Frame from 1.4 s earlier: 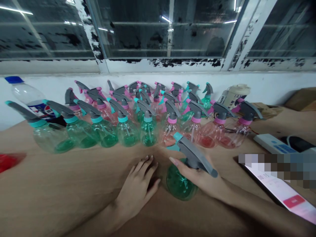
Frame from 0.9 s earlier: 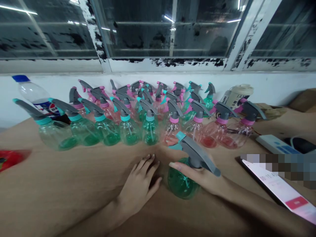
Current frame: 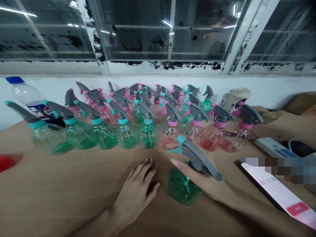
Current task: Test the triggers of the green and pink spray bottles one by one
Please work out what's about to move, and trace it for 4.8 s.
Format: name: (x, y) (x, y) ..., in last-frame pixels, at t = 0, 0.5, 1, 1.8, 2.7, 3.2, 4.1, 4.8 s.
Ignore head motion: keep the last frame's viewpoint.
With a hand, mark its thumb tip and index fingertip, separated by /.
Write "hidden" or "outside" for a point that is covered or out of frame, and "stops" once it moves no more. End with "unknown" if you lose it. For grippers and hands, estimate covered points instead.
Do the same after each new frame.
green spray bottle with grey and teal trigger: (187, 177) (182, 182) (178, 182) (174, 182) (153, 190) (143, 194) hidden (19, 143)
left hand: (156, 183)/(158, 167) (158, 183)/(158, 168) (158, 187)/(160, 169) (158, 188)/(161, 173) (167, 205)/(162, 172) (140, 232)/(135, 186) unknown
right hand: (175, 161)/(173, 149) (169, 174)/(167, 155) (163, 171)/(164, 152) (163, 167)/(161, 153) unknown

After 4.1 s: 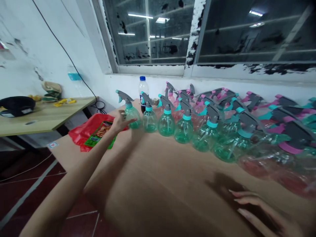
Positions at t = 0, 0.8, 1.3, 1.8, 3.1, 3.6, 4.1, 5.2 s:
green spray bottle with grey and teal trigger: (149, 118) (149, 118) (150, 115) hidden outside outside outside outside

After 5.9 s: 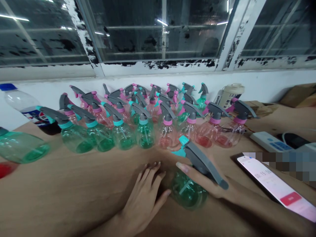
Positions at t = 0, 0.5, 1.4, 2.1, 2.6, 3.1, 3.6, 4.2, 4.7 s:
green spray bottle with grey and teal trigger: (191, 180) (191, 181) (190, 187) (191, 189) (190, 189) (190, 188) (190, 187) (191, 186) (191, 192)
left hand: (166, 191)/(166, 173) (166, 191)/(166, 174) (165, 190)/(166, 171) (165, 191)/(167, 172) (164, 189)/(166, 170) (164, 190)/(166, 170) (164, 190)/(166, 170) (164, 190)/(166, 171) (162, 192)/(170, 178)
right hand: (182, 166)/(178, 156) (181, 166)/(177, 152) (181, 177)/(175, 152) (180, 175)/(182, 174) (182, 183)/(172, 157) unknown

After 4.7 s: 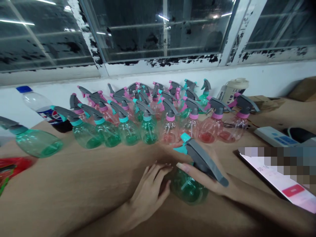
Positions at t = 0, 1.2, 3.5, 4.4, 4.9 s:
green spray bottle with grey and teal trigger: (191, 176) (45, 164) (63, 135) stops
green spray bottle with grey and teal trigger: (84, 132) (84, 132) hidden (197, 169) (196, 167)
left hand: (166, 182)/(173, 170) (53, 167)/(43, 164) unknown
right hand: (180, 167)/(175, 149) (133, 189)/(137, 153) (187, 192)/(183, 144) (192, 153)/(191, 141) (191, 150)/(190, 152)

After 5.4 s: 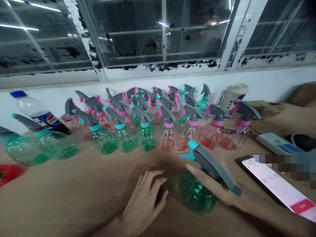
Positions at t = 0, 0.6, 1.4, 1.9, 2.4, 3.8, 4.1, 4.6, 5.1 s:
left hand: (163, 191)/(167, 182) (161, 190)/(166, 179) (163, 188)/(163, 170) stops
right hand: (190, 168)/(186, 164) (188, 172)/(182, 159) (188, 168)/(187, 163) (188, 168)/(184, 158) (190, 168)/(191, 165) (191, 168)/(192, 166) (192, 169)/(192, 167) (189, 174)/(190, 170) (192, 175)/(186, 160)

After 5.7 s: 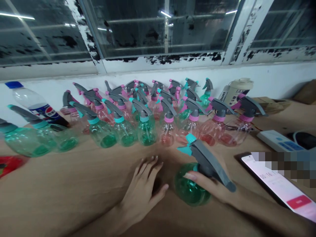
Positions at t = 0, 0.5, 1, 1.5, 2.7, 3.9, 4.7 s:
green spray bottle with grey and teal trigger: (195, 178) (125, 187) (60, 162) (77, 140) (78, 132) stops
green spray bottle with grey and teal trigger: (101, 131) (101, 131) (101, 131) (101, 136) (160, 175) (194, 165) (193, 165)
left hand: (163, 185)/(164, 165) (129, 201)/(122, 178) (60, 173)/(55, 161) (77, 147)/(67, 142) (158, 200)/(150, 169) (165, 188)/(165, 163) (164, 187)/(164, 165)
right hand: (183, 174)/(184, 147) (89, 205)/(109, 141) (78, 159)/(94, 137) (86, 136)/(98, 124) (153, 192)/(164, 165) (189, 147)/(193, 148) (187, 149)/(185, 149)

